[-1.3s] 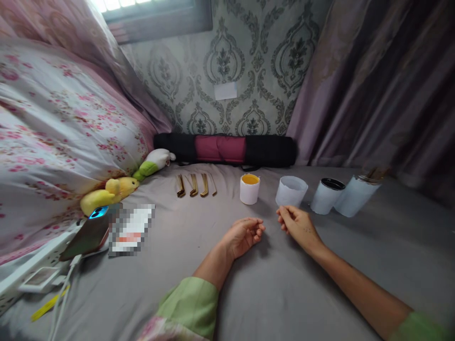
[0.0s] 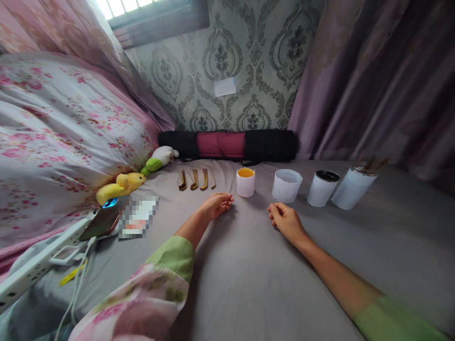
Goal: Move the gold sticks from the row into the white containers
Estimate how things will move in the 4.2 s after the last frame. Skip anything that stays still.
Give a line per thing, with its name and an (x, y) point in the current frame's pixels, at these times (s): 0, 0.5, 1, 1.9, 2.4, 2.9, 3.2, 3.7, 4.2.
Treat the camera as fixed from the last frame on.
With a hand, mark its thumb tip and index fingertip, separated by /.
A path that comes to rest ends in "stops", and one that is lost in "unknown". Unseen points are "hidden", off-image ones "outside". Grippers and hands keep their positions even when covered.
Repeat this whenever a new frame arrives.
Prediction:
gold stick: (213, 178) (213, 178) (213, 178) (213, 178) (214, 177) (215, 178) (218, 180) (223, 185) (230, 193)
left hand: (232, 197)/(232, 196) (219, 188)/(219, 188) unknown

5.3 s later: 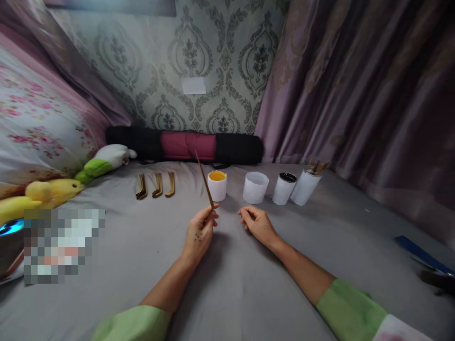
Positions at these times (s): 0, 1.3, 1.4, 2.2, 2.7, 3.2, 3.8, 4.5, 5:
gold stick: (205, 182) (244, 201) (245, 202) (248, 207) (247, 208) (248, 208) (250, 207) (250, 211) (252, 212)
left hand: (216, 214)/(220, 207) (221, 227)/(229, 222) (221, 228)/(229, 223) (221, 225)/(228, 223) (223, 220)/(225, 220) (225, 219)/(229, 220) (229, 226)/(233, 223) stops
right hand: (242, 211)/(238, 215) (238, 217)/(235, 210) (239, 216)/(236, 210) (242, 211)/(238, 211) (243, 209)/(240, 210) (245, 209)/(241, 209) (247, 209)/(244, 210) (274, 192)/(268, 196) (282, 191)/(276, 196)

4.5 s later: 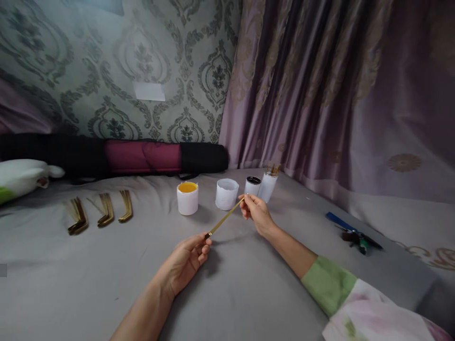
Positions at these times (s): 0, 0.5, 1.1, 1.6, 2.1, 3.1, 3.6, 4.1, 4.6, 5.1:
gold stick: (226, 217) (229, 217) (275, 181) (296, 155) (289, 154) (277, 159) (274, 163) (273, 165) (272, 167) (270, 168)
right hand: (245, 195)/(240, 199) (252, 193)/(247, 198) (304, 161)/(299, 166) (322, 133)/(317, 138) (309, 130)/(302, 133) (284, 143)/(279, 146) (278, 150)/(274, 153) (275, 157)/(273, 158) (273, 160)/(270, 161) (271, 161)/(269, 162)

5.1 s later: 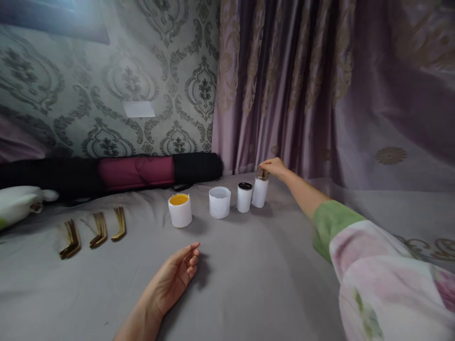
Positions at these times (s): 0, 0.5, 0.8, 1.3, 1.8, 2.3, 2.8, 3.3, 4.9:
left hand: (194, 250)/(198, 244) (194, 251)/(198, 244) (194, 249)/(198, 243) (193, 250)/(197, 243) (194, 247)/(197, 244) (192, 246)/(195, 243) (192, 245)/(194, 244) (190, 244)/(195, 243) (127, 234)/(129, 232)
right hand: (261, 166)/(260, 166) (263, 165)/(261, 165) (263, 164)/(260, 164) (266, 159)/(263, 159) (266, 154)/(262, 153) (250, 166)/(247, 169) (218, 201)/(216, 205) (201, 221)/(200, 229) (203, 226)/(200, 233)

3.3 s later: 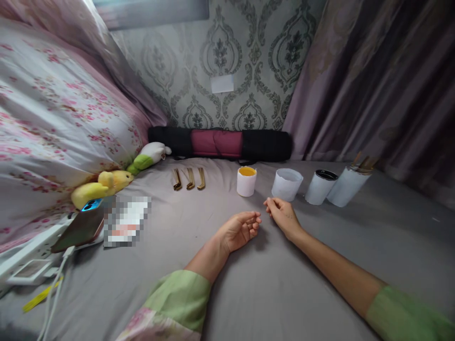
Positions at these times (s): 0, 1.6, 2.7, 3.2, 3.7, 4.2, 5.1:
left hand: (256, 214)/(260, 215) (207, 189)/(208, 188) (203, 186)/(204, 184) stops

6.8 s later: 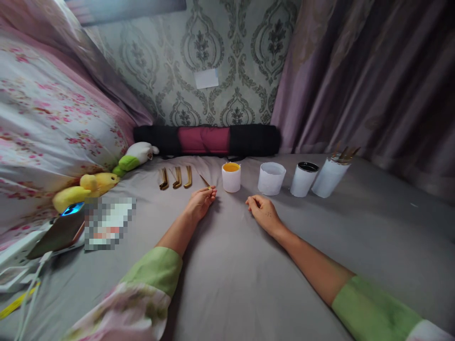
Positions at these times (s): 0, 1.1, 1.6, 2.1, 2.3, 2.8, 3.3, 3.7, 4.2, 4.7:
gold stick: (206, 183) (210, 181) (220, 172) (233, 174) (239, 174) (249, 190) (254, 189) (256, 189) stops
left hand: (213, 190)/(215, 187) (223, 197)/(226, 193) (226, 201)/(231, 196) (230, 203)/(236, 200) (230, 205)/(236, 202) (230, 211)/(237, 205) (232, 213)/(237, 208) (233, 213)/(238, 209) (234, 211)/(239, 210) (235, 208)/(239, 208)

